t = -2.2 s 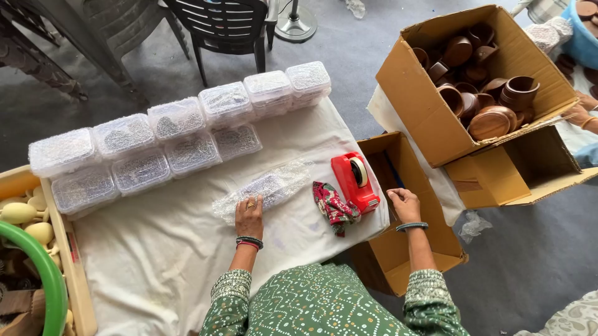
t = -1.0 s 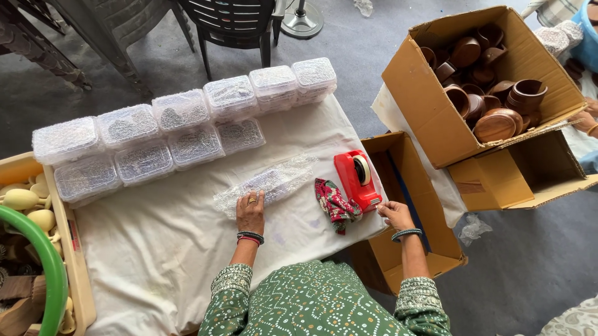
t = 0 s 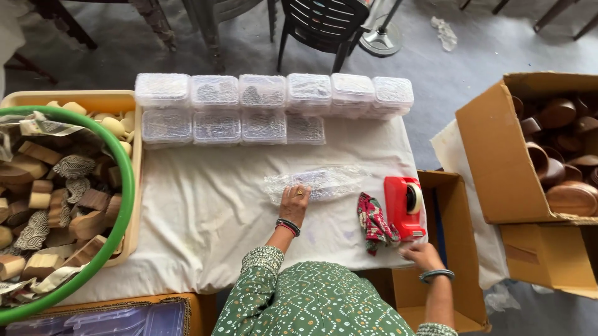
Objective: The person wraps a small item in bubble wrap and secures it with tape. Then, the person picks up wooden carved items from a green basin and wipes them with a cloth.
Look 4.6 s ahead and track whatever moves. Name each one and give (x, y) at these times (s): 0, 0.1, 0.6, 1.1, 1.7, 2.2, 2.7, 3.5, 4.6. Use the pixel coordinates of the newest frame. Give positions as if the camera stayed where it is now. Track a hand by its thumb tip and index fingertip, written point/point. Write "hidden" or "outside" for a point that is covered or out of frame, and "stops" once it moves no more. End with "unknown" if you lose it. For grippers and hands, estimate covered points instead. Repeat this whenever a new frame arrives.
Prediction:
strip of clear tape: (403, 245) (374, 229) (313, 187) (313, 188) (318, 187) (313, 188) hidden hidden hidden
left hand: (302, 197)/(309, 186) (302, 198)/(309, 186) (303, 199)/(308, 186) (304, 200)/(309, 186) (304, 199)/(309, 186) (304, 199)/(309, 186) (302, 198)/(308, 186) (300, 200)/(307, 187) (270, 204)/(261, 199)
right hand: (400, 251)/(403, 254) (375, 229)/(379, 235) (314, 185)/(319, 187) (315, 189)/(320, 186) (319, 181)/(325, 184) (313, 186)/(325, 187) (337, 194)/(347, 192) (348, 189)/(346, 175) (294, 187)/(292, 184)

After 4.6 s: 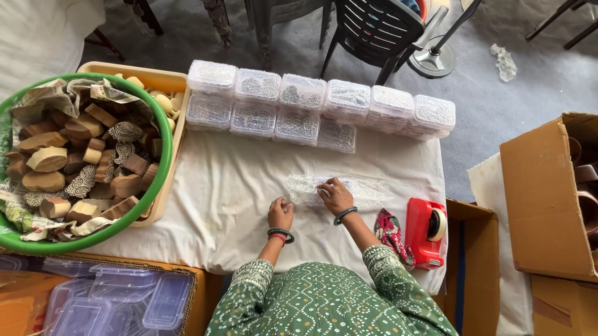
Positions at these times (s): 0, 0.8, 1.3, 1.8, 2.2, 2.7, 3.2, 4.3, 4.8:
left hand: (292, 203)/(284, 197) (291, 178)/(293, 185) (301, 191)/(298, 184) (310, 187)/(307, 185) (316, 187)/(313, 186) (319, 181)/(322, 195) (302, 190)/(305, 182) (316, 194)/(312, 177) (320, 198)/(322, 184)
right hand: (319, 191)/(317, 187) (317, 193)/(310, 186) (318, 195)/(311, 185) (321, 198)/(318, 190) (329, 197)/(326, 186) (328, 187)/(334, 181) (329, 191)/(332, 191) (328, 203)/(327, 188) (327, 203)/(326, 187)

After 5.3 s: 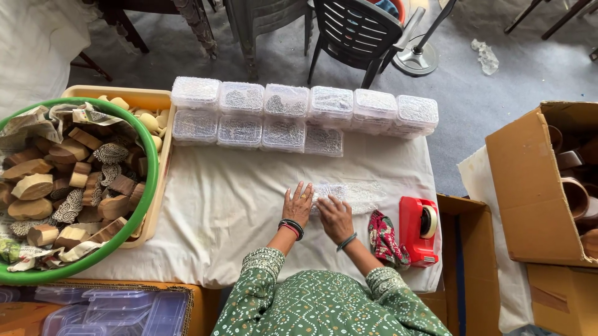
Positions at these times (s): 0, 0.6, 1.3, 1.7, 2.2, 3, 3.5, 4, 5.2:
right hand: (320, 213)/(317, 201) (325, 223)/(320, 204) (364, 197)/(360, 205) (357, 191)/(362, 194) (347, 192)/(343, 178) (355, 203)/(348, 199) (352, 207)/(352, 205) (349, 207)/(364, 177) (336, 197)/(339, 187)

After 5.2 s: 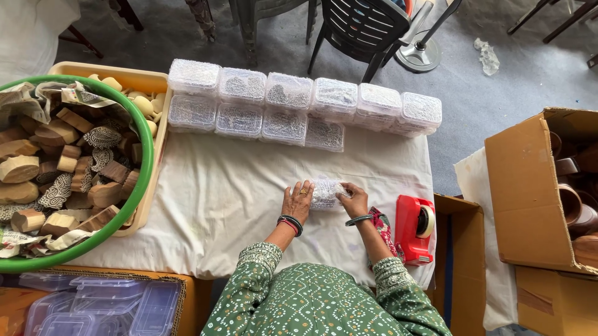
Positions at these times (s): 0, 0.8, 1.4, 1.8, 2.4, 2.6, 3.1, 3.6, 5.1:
left hand: (303, 200)/(312, 182) (305, 200)/(312, 183) (320, 201)/(311, 184) (319, 201)/(311, 183) (322, 217)/(312, 190) (324, 206)/(314, 189) (317, 201)/(314, 192) (324, 221)/(320, 192) (326, 219)/(320, 194)
right hand: (336, 193)/(340, 183) (330, 201)/(330, 187) (325, 196)/(328, 189) (332, 201)/(328, 189) (325, 197)/(324, 186) (325, 197)/(324, 187) (328, 200)/(327, 189) (322, 196)/(320, 186) (324, 203)/(323, 186)

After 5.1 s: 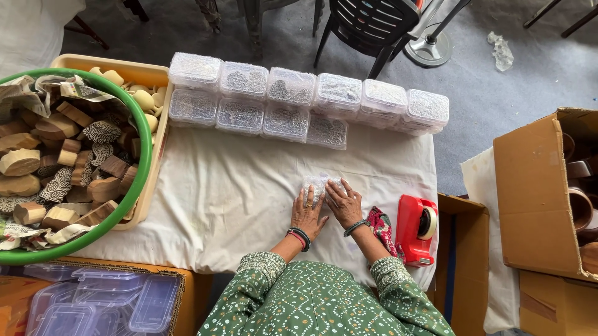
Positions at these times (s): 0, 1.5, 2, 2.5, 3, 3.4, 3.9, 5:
strip of clear tape: hidden hidden hidden hidden hidden hidden (425, 243) (424, 261)
right hand: (327, 201)/(326, 184) (328, 199)/(328, 182) (328, 199)/(327, 183) (330, 203)/(327, 185) (366, 206)/(368, 197) (448, 252)/(448, 252) (426, 246)/(427, 246) (425, 263)/(423, 269)

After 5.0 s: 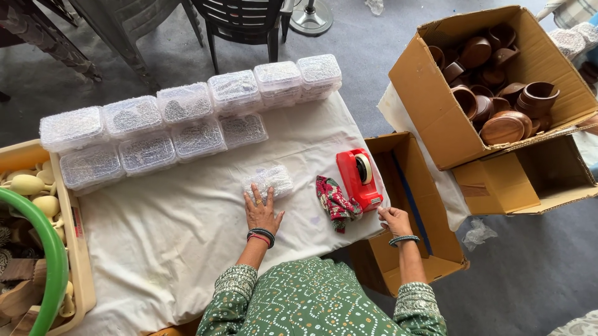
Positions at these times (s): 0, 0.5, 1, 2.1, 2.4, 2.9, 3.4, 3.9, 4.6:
strip of clear tape: (377, 206) (381, 214) (275, 185) (268, 185) (275, 183) (274, 182) hidden hidden hidden
right hand: (379, 207)/(380, 213) (381, 214)/(386, 220) (275, 185)/(282, 184) (267, 185)/(273, 180) (277, 180)/(278, 174) (274, 183)/(287, 170) (285, 192)/(282, 184) (275, 204)/(268, 192) (389, 194)/(390, 193)

